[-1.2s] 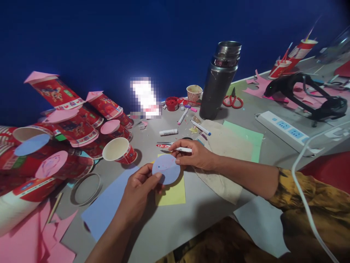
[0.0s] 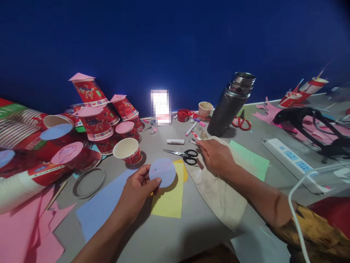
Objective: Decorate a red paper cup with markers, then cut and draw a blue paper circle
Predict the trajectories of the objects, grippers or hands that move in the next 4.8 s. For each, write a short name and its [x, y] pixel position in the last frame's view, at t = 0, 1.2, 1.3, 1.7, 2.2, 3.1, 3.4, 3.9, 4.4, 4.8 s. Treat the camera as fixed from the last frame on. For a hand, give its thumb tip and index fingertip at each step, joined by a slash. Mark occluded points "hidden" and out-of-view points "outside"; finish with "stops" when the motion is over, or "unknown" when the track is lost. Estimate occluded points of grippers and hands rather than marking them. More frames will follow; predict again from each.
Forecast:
white marker with red print: [199, 140] [198, 141] [199, 141] [200, 144] [202, 152] [200, 154] [202, 154] [203, 155] stops
right hand: [201, 148]/[196, 143] [201, 145]/[198, 145] [200, 145]/[199, 146] [203, 151]/[203, 152] [207, 157]/[208, 159] [201, 157]/[205, 158] [203, 150]/[206, 154] [204, 147]/[207, 152] stops

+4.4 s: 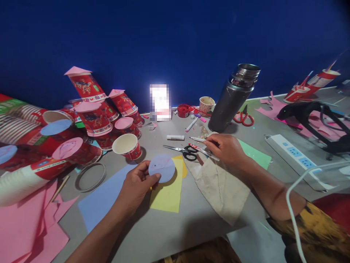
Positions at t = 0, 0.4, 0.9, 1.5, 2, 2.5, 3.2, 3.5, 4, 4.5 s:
blue paper circle: [162, 169] [162, 169] [162, 170] [162, 170] [163, 170] [166, 163] [167, 166] stops
left hand: [164, 173]/[161, 167] [164, 174]/[160, 168] [164, 174]/[161, 171] [164, 175]/[161, 172] [164, 175]/[161, 172] [168, 170]/[166, 165] [171, 173]/[167, 161] [170, 177]/[169, 163] stops
right hand: [205, 141]/[206, 147] [205, 141]/[207, 147] [205, 142]/[207, 147] [205, 142]/[207, 147] [195, 152]/[197, 159] unknown

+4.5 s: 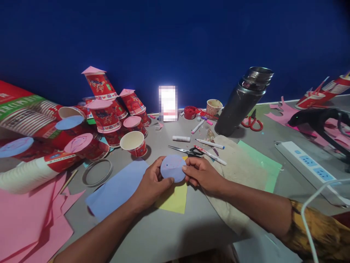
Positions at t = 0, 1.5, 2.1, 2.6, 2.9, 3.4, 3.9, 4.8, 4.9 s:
left hand: [177, 180]/[175, 164] [176, 178]/[175, 167] [176, 179]/[175, 166] [176, 178]/[175, 169] [176, 178]/[175, 169] [176, 178]/[176, 168] [175, 180]/[176, 166] [173, 172]/[168, 158] [173, 170]/[168, 160]
right hand: [179, 169]/[186, 173] [180, 170]/[185, 175] [180, 171]/[185, 176] [178, 172]/[184, 175] [179, 172]/[184, 175] [178, 173]/[184, 176] [178, 173]/[184, 176] [180, 168]/[184, 173] [186, 163]/[188, 169]

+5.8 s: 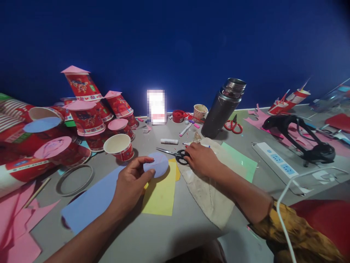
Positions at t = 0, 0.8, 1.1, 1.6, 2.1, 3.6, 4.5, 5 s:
blue paper circle: [156, 165] [145, 155] [137, 150] [136, 149] [144, 152] [145, 153] [145, 157] [145, 159]
white marker with red print: [189, 145] [199, 148] stops
black-handled scissors: [177, 154] [178, 154] [181, 148] [170, 172] [168, 174] stops
left hand: [157, 169]/[152, 161] [141, 161]/[139, 154] [131, 155]/[130, 151] [132, 157]/[128, 150] [141, 162]/[137, 153] [144, 163]/[140, 154] [144, 161]/[139, 158] [143, 161]/[138, 159]
right hand: [186, 156]/[187, 153] [185, 156]/[182, 155] [181, 155]/[179, 155] [172, 189]/[176, 182] [170, 191]/[175, 185] [169, 189]/[176, 185] [167, 191]/[176, 186] [167, 191]/[177, 187]

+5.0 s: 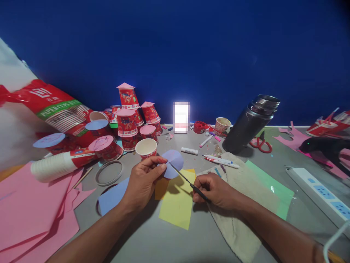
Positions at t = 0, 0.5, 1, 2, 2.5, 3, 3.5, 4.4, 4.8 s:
blue paper circle: [171, 164] [172, 166] [172, 166] [177, 169] [188, 179] [188, 178] [188, 179] [188, 187] [191, 177]
black-handled scissors: [191, 184] [191, 184] [193, 181] [199, 175] [196, 172] [192, 168] stops
left hand: [171, 165]/[165, 163] [170, 167]/[165, 164] [169, 168]/[165, 165] [180, 174]/[169, 159] [188, 186]/[179, 169] [187, 183]/[176, 165] [193, 192]/[190, 188] [191, 198]/[191, 194] [180, 180]/[180, 176]
right hand: [189, 200]/[197, 198] [188, 199]/[199, 197] [197, 192]/[199, 191] [206, 180]/[205, 177] [194, 185]/[197, 182] [191, 192]/[195, 188] [190, 194]/[192, 186] [197, 187]/[190, 171] [199, 180]/[193, 166]

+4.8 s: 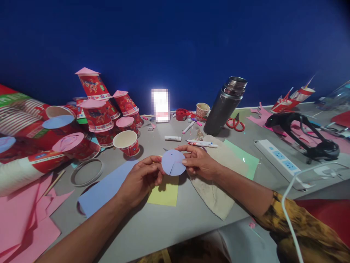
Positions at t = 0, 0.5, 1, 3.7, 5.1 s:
blue paper circle: [173, 162] [166, 163] [162, 180] stops
white glue stick: [173, 138] [173, 138] [173, 138] [184, 160] [175, 173]
left hand: [162, 167]/[163, 163] [153, 166]/[159, 164] [159, 187]/[160, 188] [158, 183]/[162, 184] [161, 184]/[166, 181]
right hand: [180, 163]/[175, 152] [181, 158]/[180, 149] [199, 138]/[198, 141] [180, 161]/[181, 160] [170, 177]/[174, 177]

